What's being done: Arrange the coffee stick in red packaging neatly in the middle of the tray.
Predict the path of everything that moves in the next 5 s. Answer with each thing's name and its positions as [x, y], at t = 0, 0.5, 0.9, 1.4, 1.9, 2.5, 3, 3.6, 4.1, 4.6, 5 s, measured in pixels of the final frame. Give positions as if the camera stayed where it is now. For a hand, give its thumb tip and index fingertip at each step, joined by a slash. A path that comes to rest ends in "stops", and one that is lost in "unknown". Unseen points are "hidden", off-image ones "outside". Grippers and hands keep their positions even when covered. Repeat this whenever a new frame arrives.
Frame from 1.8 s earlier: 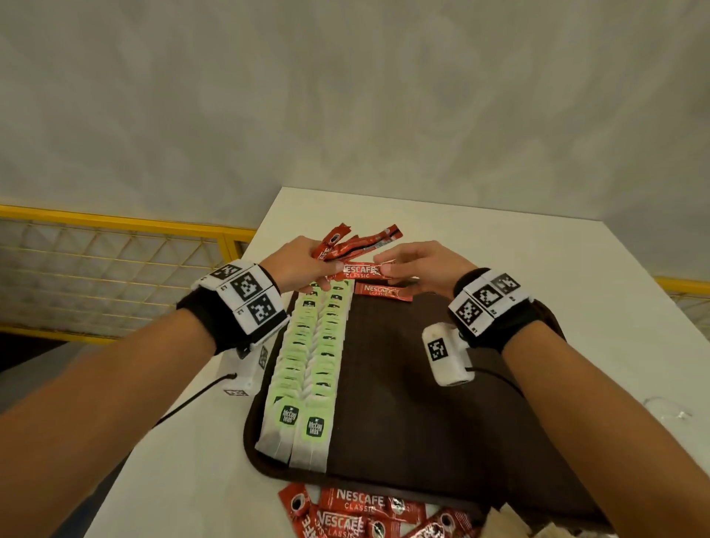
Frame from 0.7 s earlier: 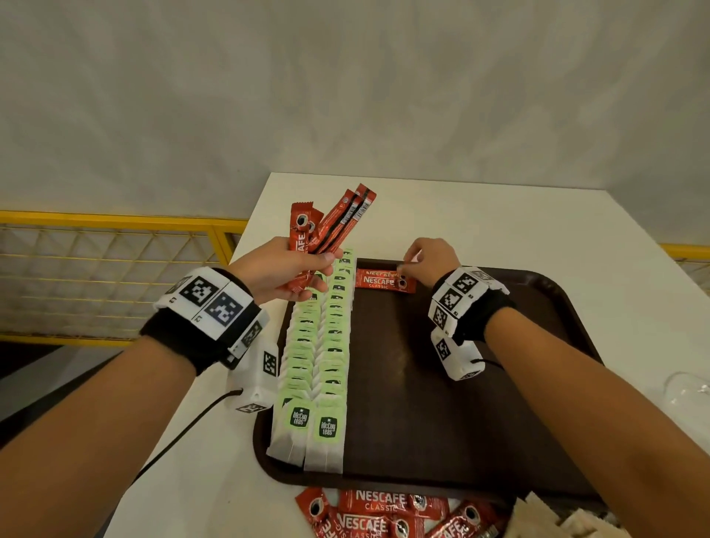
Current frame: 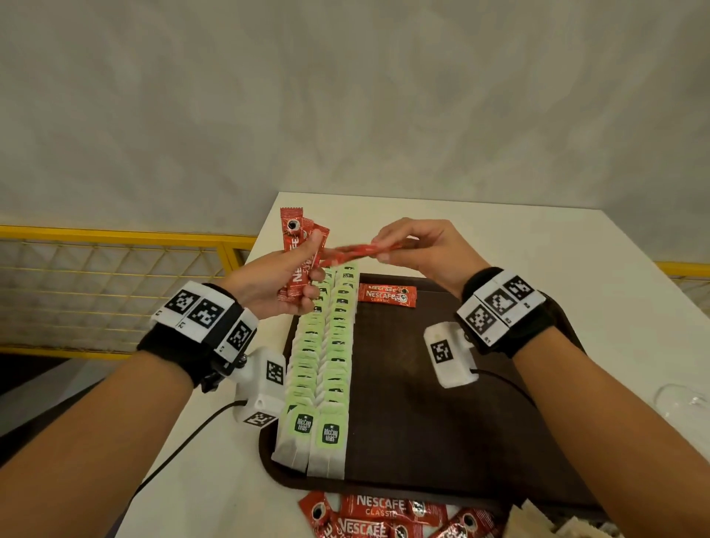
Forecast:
bunch of red coffee sticks: [300, 249] [314, 247] [319, 239] [329, 244] [320, 237] [315, 241] [280, 251] [283, 254] [284, 252] [294, 256] [285, 259]
red Nescafe coffee stick: [353, 251] [372, 259] [373, 244] [378, 228] [373, 248] [363, 239] [388, 303] [387, 303] stops
red Nescafe coffee stick: hidden hidden hidden [391, 229] [385, 246] [364, 262] [390, 316] [386, 321] [388, 333] [417, 361] [402, 345]
left hand: [327, 232]/[337, 257] [349, 263]/[342, 257] [352, 252]/[344, 241] [364, 246]/[360, 244] [356, 238]/[352, 234] [353, 239]/[350, 242] [319, 246]/[315, 243] [321, 248]/[317, 245] [322, 249]/[320, 242] [330, 254]/[332, 246] [321, 257]/[322, 250]
right hand: [377, 261]/[373, 248] [381, 264]/[371, 239] [377, 250]/[380, 240] [383, 244]/[386, 232] [374, 261]/[378, 247] [375, 265]/[381, 250] [401, 310]/[398, 298] [398, 312]/[412, 284] [401, 316]/[405, 296] [421, 349]/[398, 327] [419, 349]/[411, 337]

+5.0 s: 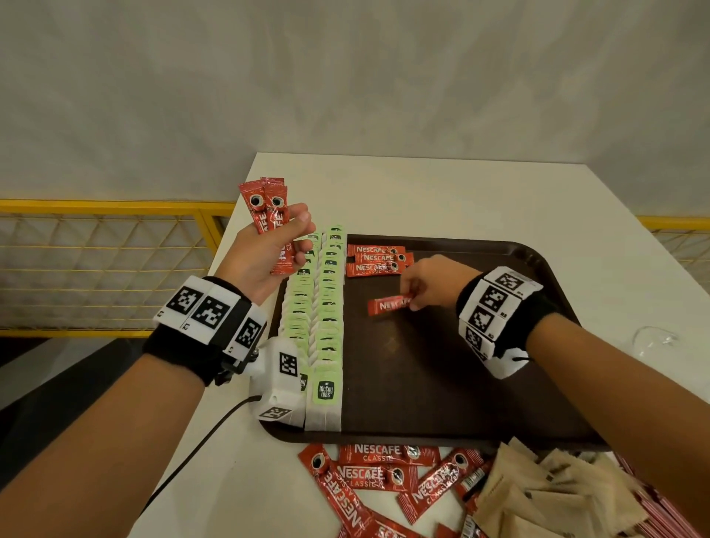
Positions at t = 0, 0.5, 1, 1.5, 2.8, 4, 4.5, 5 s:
bunch of red coffee sticks: [270, 219] [258, 222] [262, 219] [262, 220] [311, 229] [257, 231] [269, 233] [289, 236]
red Nescafe coffee stick: [393, 304] [378, 274] [378, 265] [378, 260] [377, 265] [377, 265] hidden hidden
red Nescafe coffee stick: hidden hidden hidden hidden [337, 229] [382, 276] [375, 266] [375, 276]
red Nescafe coffee stick: hidden hidden hidden hidden hidden [273, 223] [283, 224] [330, 236]
left hand: [308, 215]/[309, 208] [297, 217]/[298, 210] [302, 215]/[303, 208] [301, 215]/[302, 209] [327, 215]/[343, 226] [277, 224]/[280, 232] [287, 226]/[293, 232] [320, 241]/[325, 236]
right hand: [410, 306]/[401, 295] [379, 279]/[389, 266] [379, 272]/[391, 247] [382, 265]/[381, 244] [345, 217]/[351, 211] [411, 275]/[403, 270] [399, 263]/[390, 260] [367, 204]/[366, 209]

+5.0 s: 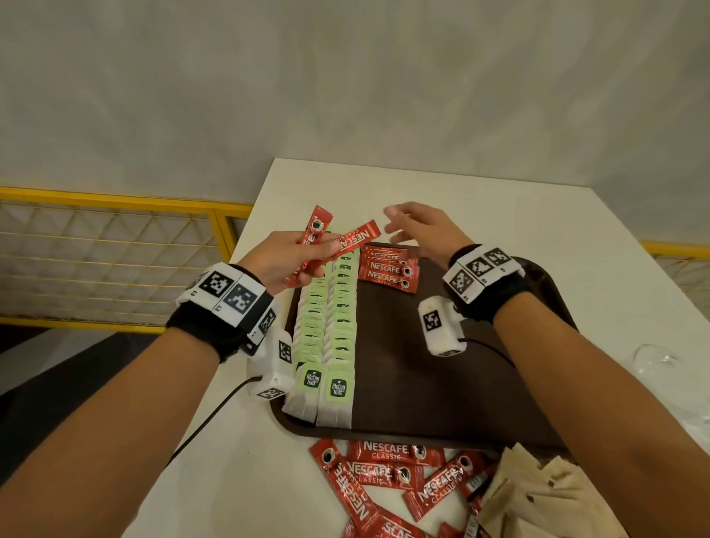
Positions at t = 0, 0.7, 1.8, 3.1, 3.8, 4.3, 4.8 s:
red Nescafe coffee stick: [349, 241] [366, 219] [388, 276] [395, 293] [395, 293] hidden hidden
red Nescafe coffee stick: hidden [315, 207] [298, 239] [375, 252] [391, 277] [389, 283] [390, 293]
left hand: [340, 244]/[344, 241] [363, 208]/[352, 198] [313, 219]/[307, 230] [361, 254]/[368, 241] [289, 286]/[290, 273] [289, 295]/[294, 280] [294, 289]/[296, 278]
right hand: [386, 213]/[383, 217] [366, 219]/[368, 221] [395, 282]/[396, 271] [379, 256]/[378, 250] [398, 293]/[401, 285] [388, 285]/[390, 276] [385, 283]/[386, 275]

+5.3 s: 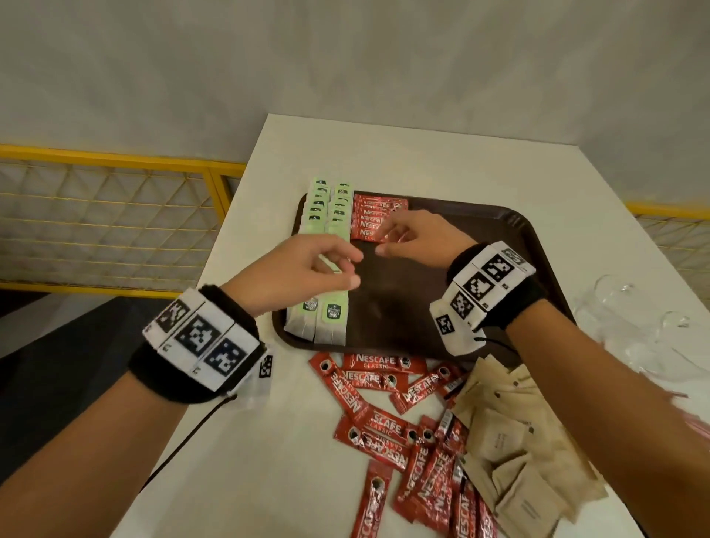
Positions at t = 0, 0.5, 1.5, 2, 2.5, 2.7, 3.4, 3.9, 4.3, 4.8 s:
bunch of red coffee sticks: hidden hidden hidden hidden [279, 349] [267, 338] [296, 340] [290, 355] [291, 366] [259, 334]
red Nescafe coffee stick: hidden hidden hidden hidden hidden hidden hidden [351, 398] [341, 353] [322, 330]
red coffee stick with black stripe: [373, 499] outside [403, 522] stops
left hand: [362, 276]/[369, 257] [376, 529]/[388, 389] [347, 488]/[341, 368] [321, 417]/[317, 390] [276, 381]/[290, 359] [318, 350]/[299, 343] [316, 312]/[321, 317] [311, 323]/[327, 322] [329, 344]/[345, 334] [293, 326]/[290, 298]
right hand: [375, 250]/[376, 240] [440, 501]/[384, 426] [413, 451]/[365, 393] [377, 406]/[359, 380] [393, 369]/[384, 357] [393, 341]/[390, 342] [440, 475]/[400, 413] [366, 394]/[371, 380] [351, 334]/[345, 326] [362, 327]/[351, 303]

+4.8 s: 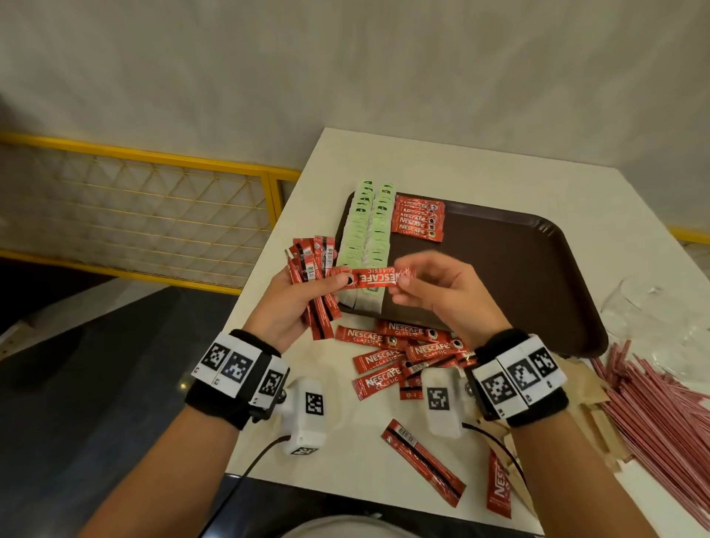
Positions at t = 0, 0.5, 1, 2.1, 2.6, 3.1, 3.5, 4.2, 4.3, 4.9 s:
bunch of red coffee sticks: [315, 284] [332, 268] [335, 252] [344, 243] [359, 251] [338, 247] [337, 248] [378, 237] [374, 231] [348, 218]
red Nescafe coffee stick: [368, 278] [379, 284] [383, 243] [416, 236] stops
red Nescafe coffee stick: hidden hidden hidden hidden hidden [381, 241] [392, 250] [419, 234] [414, 237] [431, 245]
left hand: [343, 279]/[342, 259] [365, 260]/[359, 245] [366, 234]/[358, 229] [365, 227]/[362, 222] [384, 235]/[380, 232] [364, 228]/[364, 223] [366, 240]/[358, 226] [409, 235]/[404, 219] [406, 229]/[397, 216] [376, 206]/[372, 199]
right hand: [401, 282]/[393, 263] [374, 268]/[366, 258] [413, 252]/[406, 242] [434, 234]/[439, 231] [404, 197]/[405, 205] [400, 243]/[403, 230] [425, 246]/[414, 235] [431, 227]/[434, 212] [438, 223]/[436, 217] [456, 245]/[452, 244]

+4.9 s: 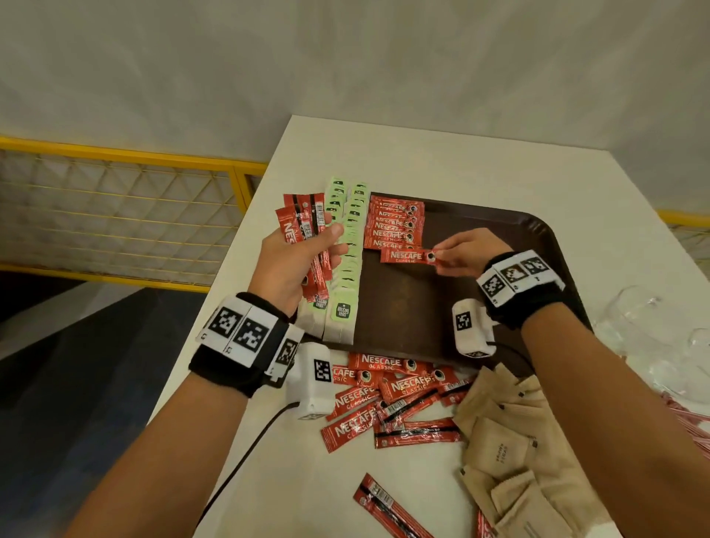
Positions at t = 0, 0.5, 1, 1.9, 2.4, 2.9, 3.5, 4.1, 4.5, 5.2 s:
bunch of red coffee sticks: [306, 242] [302, 250] [319, 259] [296, 245] [300, 249] [323, 262] [307, 261] [317, 268] [330, 266] [302, 254]
red Nescafe coffee stick: [409, 256] [393, 250] [392, 250] [392, 259] [392, 259] [392, 259] [392, 259] hidden hidden hidden
red Nescafe coffee stick: hidden hidden hidden [353, 243] [370, 240] [394, 271] [405, 241] [396, 257] [393, 258] hidden
left hand: [340, 226]/[334, 217] [334, 234]/[329, 226] [347, 238]/[346, 231] [331, 219]/[331, 213] [337, 231]/[332, 218] [367, 241]/[359, 235] [331, 221]/[331, 230] [326, 213]/[338, 230] [335, 217]/[344, 233] [320, 213]/[328, 224]
right hand: [436, 257]/[432, 256] [415, 252]/[417, 249] [414, 247]/[420, 241] [390, 230]/[377, 221] [397, 248]/[396, 226] [382, 232]/[382, 232] [407, 249]/[409, 242] [398, 257]/[398, 250] [391, 244]/[391, 241] [367, 259]/[376, 252]

